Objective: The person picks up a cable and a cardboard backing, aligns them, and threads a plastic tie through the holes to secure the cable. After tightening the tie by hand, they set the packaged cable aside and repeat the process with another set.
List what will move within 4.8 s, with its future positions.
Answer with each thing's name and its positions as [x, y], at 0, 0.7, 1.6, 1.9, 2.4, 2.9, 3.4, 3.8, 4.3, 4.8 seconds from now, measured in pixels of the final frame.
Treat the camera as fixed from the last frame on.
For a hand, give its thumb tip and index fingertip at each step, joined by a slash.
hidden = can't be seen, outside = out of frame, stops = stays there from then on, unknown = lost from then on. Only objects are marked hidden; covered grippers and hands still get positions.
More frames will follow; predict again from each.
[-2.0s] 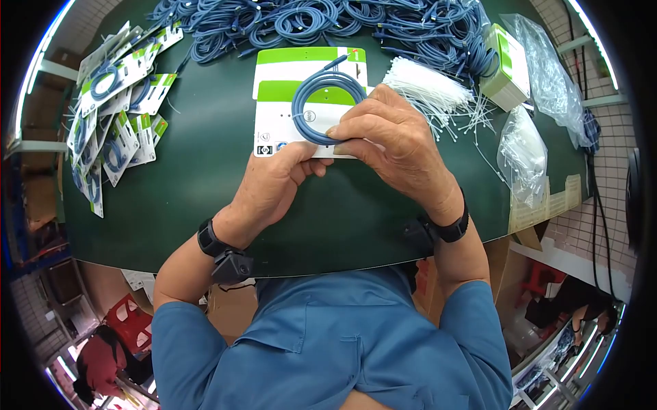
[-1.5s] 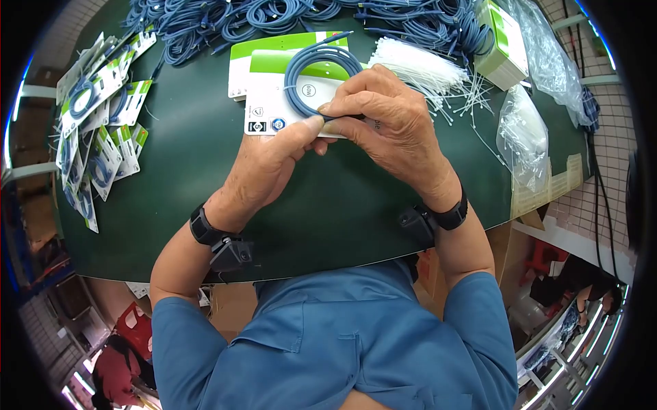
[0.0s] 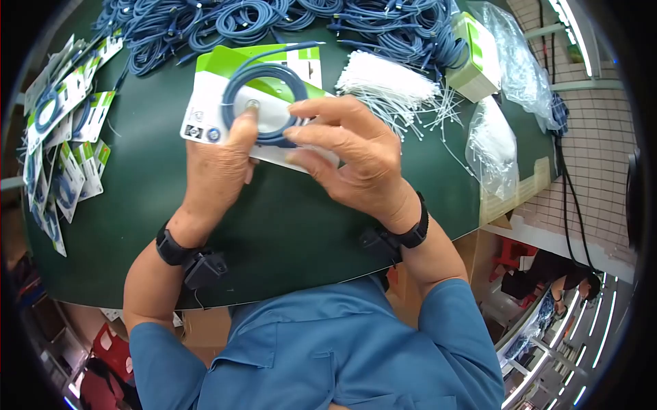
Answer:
coiled blue cable: [264, 102] [234, 84] [270, 161] [330, 225] [384, 262] hidden hidden hidden hidden [395, 262]
green and white backing card: [259, 111] [245, 95] [261, 145] [324, 197] [336, 229] [336, 241] [337, 253] [336, 252] [334, 251] [336, 241]
white zip tie: hidden hidden [399, 102] [399, 104] [384, 105] [373, 168] [353, 176] [345, 174] [338, 201] [333, 171]
left hand: [253, 106]/[257, 101] [228, 91]/[226, 80] [246, 162]/[247, 150] [303, 202]/[317, 179] [305, 228]/[329, 203] unknown
right hand: [299, 146]/[299, 132] [369, 104]/[376, 103] [401, 76]/[388, 65] [398, 82]/[383, 70] [370, 120]/[366, 102] [347, 187]/[348, 172] [338, 195]/[335, 183] [332, 193]/[331, 182] [333, 217]/[331, 205] [334, 183]/[329, 169]

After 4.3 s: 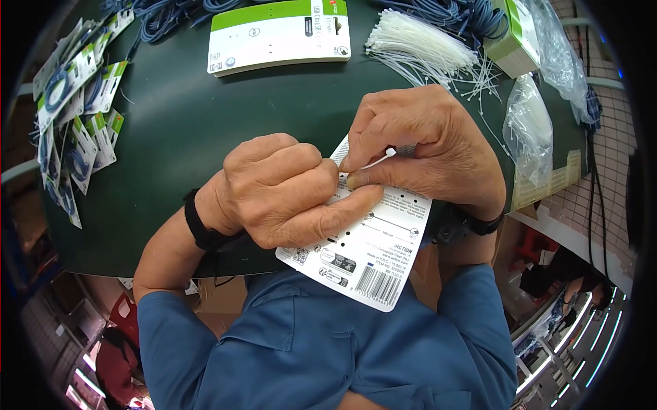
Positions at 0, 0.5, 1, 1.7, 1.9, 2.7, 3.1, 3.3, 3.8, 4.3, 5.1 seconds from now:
coiled blue cable: hidden [428, 242] [294, 8] [336, 9] [320, 5] [345, 16] [354, 19] [346, 9] [341, 15] [338, 14] [361, 25]
green and white backing card: [359, 223] [362, 211] [313, 5] outside outside [339, 11] [346, 13] [343, 2] [340, 3] [338, 3] [355, 17]
white zip tie: [368, 165] [363, 128] [350, 104] [332, 71] [310, 87] [348, 96] [346, 103] [340, 117] [336, 127] [338, 130] [375, 25]
left hand: [332, 204]/[367, 188] [344, 189]/[368, 169] [293, 9]/outside [325, 8]/[320, 7] [311, 4]/[312, 6] [336, 28]/[332, 17] [342, 29]/[334, 22] [335, 14]/[322, 3] [318, 15]/outside [320, 13]/outside [341, 31]/[346, 10]
right hand: [361, 183]/[358, 169] [363, 142]/[357, 125] [381, 74]/[395, 67] [333, 87]/[339, 85] [317, 115]/[317, 115] [355, 63]/[352, 56] [352, 69]/[353, 61] [345, 79]/[346, 70] [334, 88]/[341, 79] [328, 92]/[341, 82] [368, 43]/[378, 32]

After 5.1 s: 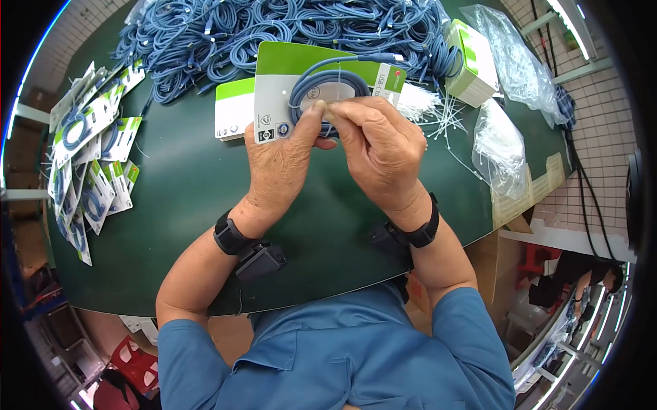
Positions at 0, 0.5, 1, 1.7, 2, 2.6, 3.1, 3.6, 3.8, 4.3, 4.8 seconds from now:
coiled blue cable: [330, 99] [324, 97] [321, 97] [324, 99] [327, 100] [327, 102] [326, 98] [346, 123] [349, 125] [359, 136] [363, 193]
green and white backing card: [325, 93] [320, 90] [316, 87] [318, 88] [322, 90] [326, 90] [322, 86] [354, 108] [356, 113] [360, 122] [349, 166]
white zip tie: [338, 100] [329, 110] [323, 118] [329, 132] [330, 132] [323, 131] [321, 125] [341, 154] [340, 156] [345, 159] [358, 131]
left hand: [316, 107]/[319, 89] [315, 119]/[316, 96] [315, 107]/[320, 96] [321, 121]/[323, 95] [323, 123]/[325, 97] [320, 109]/[323, 105] [315, 106]/[317, 98] [340, 118]/[335, 100] [342, 120]/[335, 102] [352, 137]/[347, 121] [354, 157]/[346, 150]
right hand: [335, 115]/[340, 106] [336, 119]/[327, 106] [336, 143]/[325, 137] [338, 127]/[341, 124] [336, 124]/[338, 121] [336, 132]/[329, 126] [348, 123]/[347, 114] [391, 110]/[364, 95] [383, 127]/[355, 111] [376, 124]/[350, 110] [372, 105]/[372, 113]

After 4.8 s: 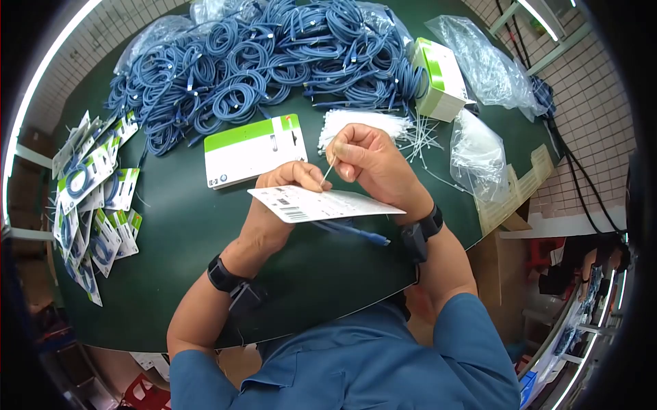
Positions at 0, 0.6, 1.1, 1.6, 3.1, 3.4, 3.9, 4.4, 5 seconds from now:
coiled blue cable: [339, 227] [291, 158] [290, 185] [284, 202] [293, 206] [305, 214] [311, 219] [322, 218] [321, 216]
green and white backing card: [323, 204] [302, 149] [299, 180] [291, 196] [303, 197] [316, 206] [320, 210] [331, 211] [332, 209]
white zip tie: [328, 171] [298, 179] [298, 205] [286, 212] [283, 180] [296, 187] [303, 191] [313, 190] [311, 189]
white zip tie: hidden hidden hidden hidden hidden hidden hidden [342, 143] [363, 121]
left hand: [327, 196]/[319, 191] [296, 167]/[287, 146] [255, 172]/[227, 138] [272, 199]/[272, 178] [274, 205]/[276, 197] [287, 212]/[290, 205] [293, 216]/[297, 211] [299, 214]/[306, 208] [300, 216]/[304, 211]
right hand: [338, 146]/[339, 153] [374, 108]/[362, 102] [330, 158]/[330, 143] [305, 183]/[304, 168] [356, 158]/[363, 154] [351, 162]/[358, 159] [349, 157]/[354, 156] [349, 146]/[347, 141] [359, 119]/[359, 113]

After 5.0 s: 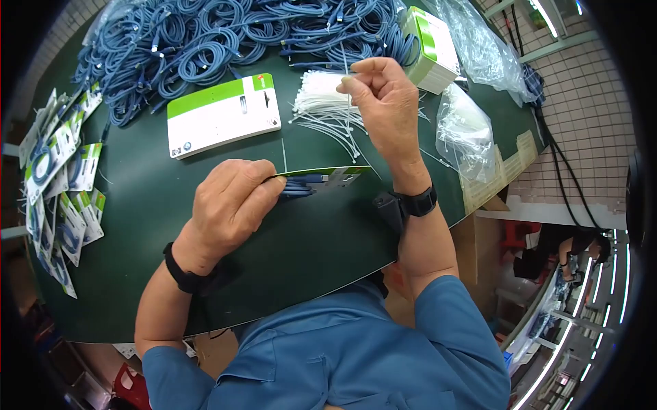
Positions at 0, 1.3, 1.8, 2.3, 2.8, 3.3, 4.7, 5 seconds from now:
green and white backing card: [308, 180] [301, 186] [300, 187] [299, 185] [297, 183] [295, 181] hidden [294, 180]
white zip tie: [348, 82] [320, 94] [299, 111] [300, 110] [301, 107] [293, 116] [281, 135] [279, 136]
left hand: [271, 188]/[276, 182] [267, 198]/[267, 192] [266, 197]/[269, 187] [264, 194]/[269, 184] unknown
right hand: [343, 79]/[344, 73] [317, 105]/[310, 103] [306, 110]/[302, 119] [299, 111]/[294, 117] [301, 108]/[297, 116] [291, 110]/[289, 112] [276, 134]/[281, 134] [275, 138]/[279, 137]

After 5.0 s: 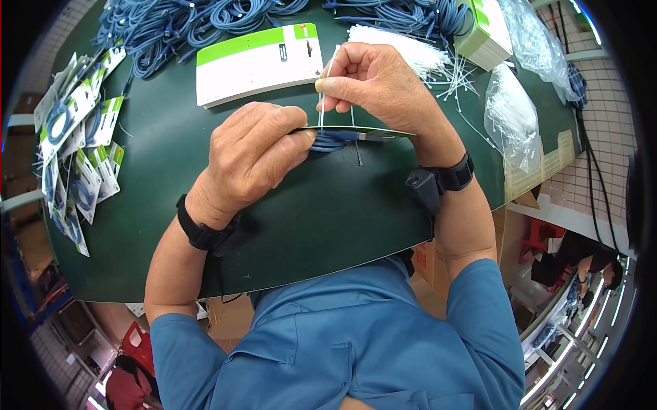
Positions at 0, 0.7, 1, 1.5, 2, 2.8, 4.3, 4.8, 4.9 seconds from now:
coiled blue cable: [326, 141] [343, 142] [343, 144] [337, 139] [305, 135] [307, 140] [318, 151] [309, 149] [309, 150]
green and white backing card: [339, 133] [357, 131] [356, 134] [351, 127] [320, 126] [313, 140] [324, 152] [316, 151] [315, 150]
white zip tie: [318, 115] hidden hidden hidden [321, 156] [326, 159] [334, 171] [327, 171] [327, 172]
white zip tie: [324, 84] [333, 154] [340, 158] [324, 111] [292, 77] [299, 88] [305, 96] [298, 105] [298, 109]
left hand: [307, 144]/[302, 136] [315, 143]/[319, 135] [314, 145]/[316, 140] [305, 134]/[309, 127] [288, 118]/[290, 106] [291, 124]/[292, 112] [299, 136]/[299, 126] [293, 132]/[293, 122] [295, 128]/[297, 119]
right hand: [319, 85]/[324, 86] [326, 104]/[319, 115] [321, 106]/[313, 114] [322, 92]/[313, 93] [363, 52]/[354, 27] [305, 105]/[302, 88] [303, 79]/[304, 76] [306, 94]/[297, 87] [309, 103]/[298, 96]

